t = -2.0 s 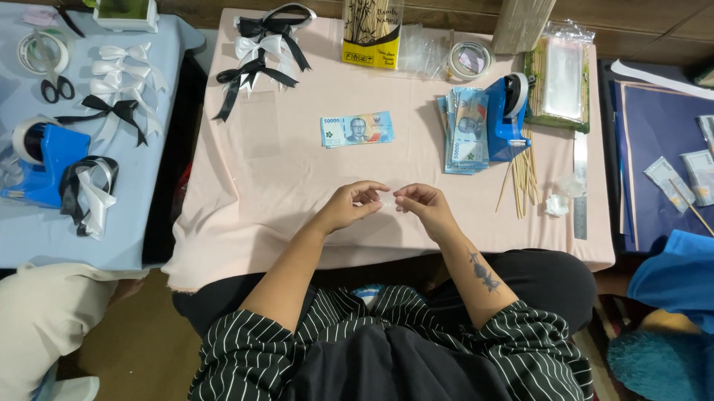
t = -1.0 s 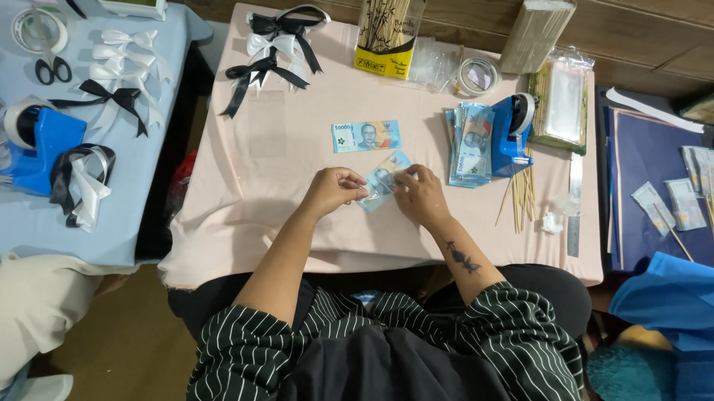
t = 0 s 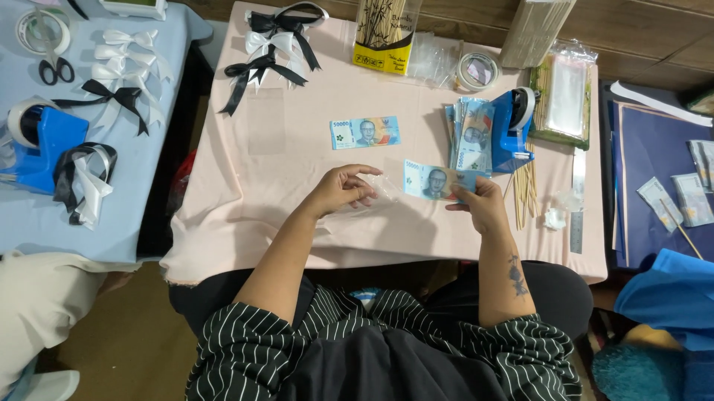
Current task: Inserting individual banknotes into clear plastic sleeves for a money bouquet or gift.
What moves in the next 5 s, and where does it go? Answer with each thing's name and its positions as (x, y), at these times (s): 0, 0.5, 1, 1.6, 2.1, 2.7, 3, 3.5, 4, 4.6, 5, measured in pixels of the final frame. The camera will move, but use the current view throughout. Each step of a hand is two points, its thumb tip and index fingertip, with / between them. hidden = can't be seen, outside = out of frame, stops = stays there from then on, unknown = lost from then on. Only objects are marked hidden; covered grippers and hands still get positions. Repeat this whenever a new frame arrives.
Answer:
blue 50000 banknote: (444, 183) (422, 182) (416, 196) (419, 181) (421, 180) (409, 174) (428, 171) (416, 195) (413, 197) (409, 198) (405, 187)
left hand: (372, 194)/(379, 174) (369, 199)/(373, 179) (369, 204)/(372, 190) (369, 200)/(371, 184) (363, 195)/(369, 185) (374, 200)/(370, 175) (374, 200)/(369, 176) (370, 203)/(370, 185) (365, 204)/(367, 199) (373, 207)/(374, 200) (375, 197)/(374, 190)
right hand: (451, 187)/(454, 182) (438, 193)/(442, 185) (431, 199)/(432, 188) (435, 193)/(437, 185) (433, 193)/(438, 181) (422, 189)/(426, 180) (442, 182)/(449, 173) (437, 198)/(435, 186) (436, 199)/(433, 187) (428, 200)/(427, 190) (423, 187)/(449, 153)

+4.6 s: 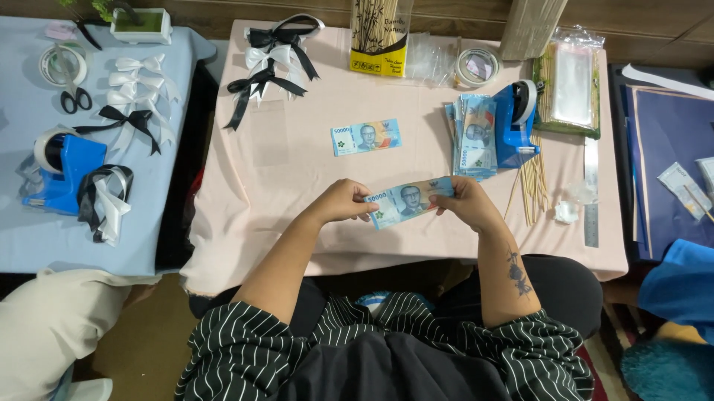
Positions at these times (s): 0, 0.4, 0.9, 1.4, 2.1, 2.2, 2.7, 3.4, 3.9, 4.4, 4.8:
blue 50000 banknote: (411, 200) (406, 189) (408, 174) (408, 173) (410, 187) (411, 188) (399, 202) (380, 208) (374, 208) (371, 210) (368, 210)
clear plastic sleeve: (359, 218) (362, 213) (373, 205) (374, 204) (369, 211) stops
left hand: (375, 211)/(375, 204) (376, 201)/(376, 194) (381, 193)/(382, 188) (384, 191)/(384, 187) (380, 196)/(384, 191) (380, 200)/(384, 194) (381, 203)/(384, 198) (381, 203)/(383, 195) (382, 196)/(383, 191) stops
right hand: (431, 201)/(430, 191) (424, 189)/(448, 153) (395, 199)/(400, 192) (396, 199)/(397, 190) (440, 172)/(462, 148) (436, 181)/(447, 154) (424, 194)/(427, 186) (411, 200)/(413, 189) (399, 198)/(409, 187) (402, 197)/(403, 194) (400, 204)/(404, 197)

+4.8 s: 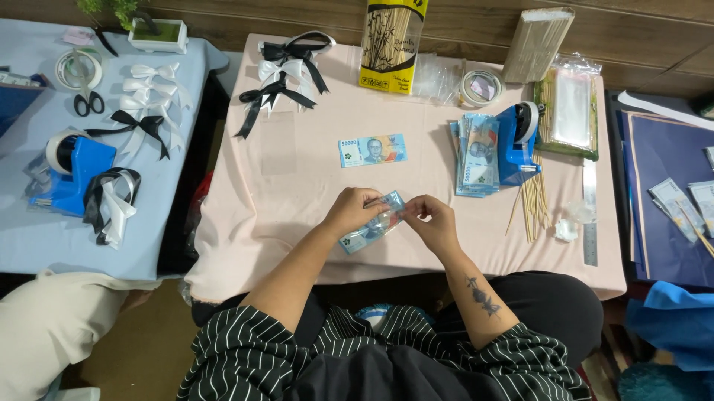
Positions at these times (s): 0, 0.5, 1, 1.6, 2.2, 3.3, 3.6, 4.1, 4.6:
blue 50000 banknote: (371, 222) (370, 226) (371, 230) (372, 232) (371, 230) (396, 200) stops
clear plastic sleeve: (371, 223) (370, 227) (371, 231) (372, 233) (371, 231) (396, 200) stops
left hand: (385, 209)/(386, 204) (386, 214)/(388, 209) (388, 220)/(390, 213) (389, 222)/(390, 216) (388, 219)/(389, 213) (371, 202)/(369, 181) (368, 198)/(366, 175) stops
right hand: (403, 217)/(408, 209) (399, 228)/(402, 217) (399, 230)/(402, 223) (402, 226)/(404, 222) (406, 221)/(405, 212) (429, 210)/(432, 205) (426, 208)/(433, 204) (429, 206)/(434, 205) (432, 215)/(433, 205)

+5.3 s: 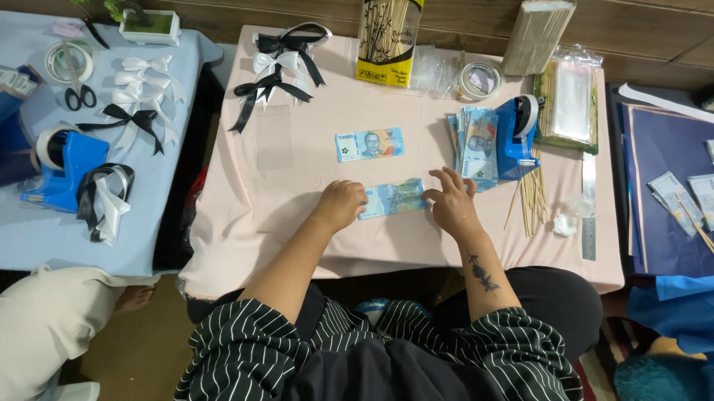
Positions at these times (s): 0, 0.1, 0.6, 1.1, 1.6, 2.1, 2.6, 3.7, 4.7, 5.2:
blue 50000 banknote: (392, 198) (393, 198) (396, 196) (390, 198) (373, 202) (374, 201) (375, 200) (376, 202) (387, 198) (411, 194)
clear plastic sleeve: (392, 198) (393, 198) (396, 196) (390, 198) (373, 202) (374, 201) (375, 200) (376, 202) (387, 198) (411, 194)
left hand: (361, 208)/(364, 204) (362, 209)/(365, 204) (365, 211)/(365, 211) (367, 211)/(363, 208) (382, 212)/(383, 192) (383, 212)/(386, 189) (383, 210)/(391, 186) (381, 215)/(382, 198) (365, 186)/(365, 184) (366, 188)/(366, 189)
right hand: (439, 200)/(426, 200) (447, 202)/(432, 195) (359, 229)/(370, 194) (395, 209)/(409, 184) (396, 212)/(431, 174) (386, 218)/(403, 183) (383, 221)/(400, 183) (396, 226)/(401, 193) (422, 209)/(424, 211) (444, 197)/(443, 191)

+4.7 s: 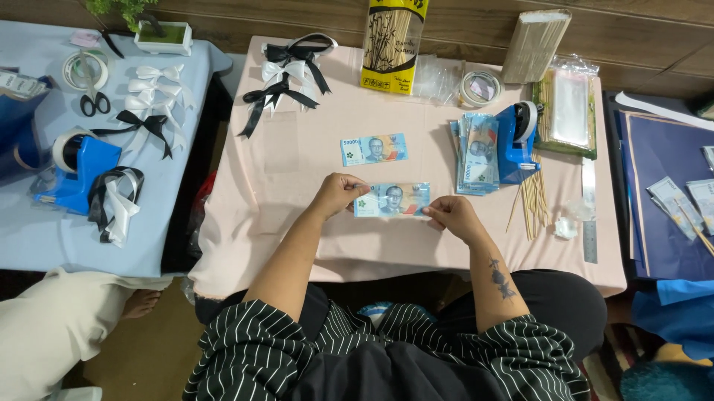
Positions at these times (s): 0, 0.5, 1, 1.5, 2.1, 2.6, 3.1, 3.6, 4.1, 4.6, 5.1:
blue 50000 banknote: (392, 199) (415, 196) (480, 151) stops
clear plastic sleeve: (392, 199) (415, 196) (480, 151) stops
clear plastic sleeve: (281, 141) (281, 141) (281, 141) (297, 155) (315, 188) (377, 205) (387, 201) (377, 216) (370, 230) (398, 199) (402, 201)
left hand: (369, 189)/(369, 187) (370, 191)/(370, 193) (351, 199)/(353, 191) (313, 177)/(303, 171) (315, 184)/(307, 171) (371, 208)/(371, 170) (386, 208)/(392, 202) (381, 215)/(391, 209) (376, 224)/(385, 218) (369, 190)/(372, 165) (388, 200)/(396, 196)
right hand: (425, 212)/(427, 214) (447, 200)/(445, 194) (481, 177)/(495, 165) (448, 184)/(455, 182) (450, 185)/(451, 186) (406, 199)/(411, 178) (391, 207)/(399, 196) (393, 211)/(394, 209) (399, 216)/(399, 216) (417, 195)/(416, 197) (423, 189)/(416, 186)

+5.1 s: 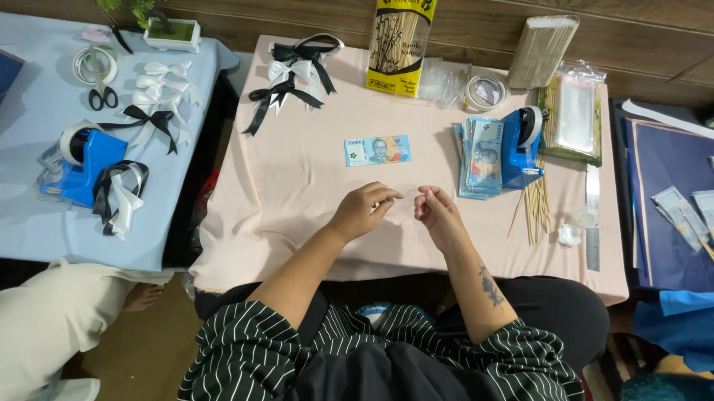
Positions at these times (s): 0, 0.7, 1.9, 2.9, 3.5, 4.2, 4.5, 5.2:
blue 50000 banknote: (377, 150) (377, 150) (405, 201) (452, 219) (426, 199) (414, 220) stops
clear plastic sleeve: (406, 204) (386, 214) (351, 212) (357, 210) (359, 214) (358, 229) stops
left hand: (392, 203)/(400, 198) (388, 207)/(388, 201) (369, 190)/(369, 183) (374, 192)/(375, 189) (375, 198)/(376, 195) (377, 212)/(377, 212) (374, 209)/(377, 209) (375, 208)/(382, 204)
right hand: (427, 192)/(421, 189) (401, 211)/(404, 204) (419, 211)/(419, 198) (471, 218)/(475, 207) (442, 207)/(443, 196) (430, 221)/(426, 209) stops

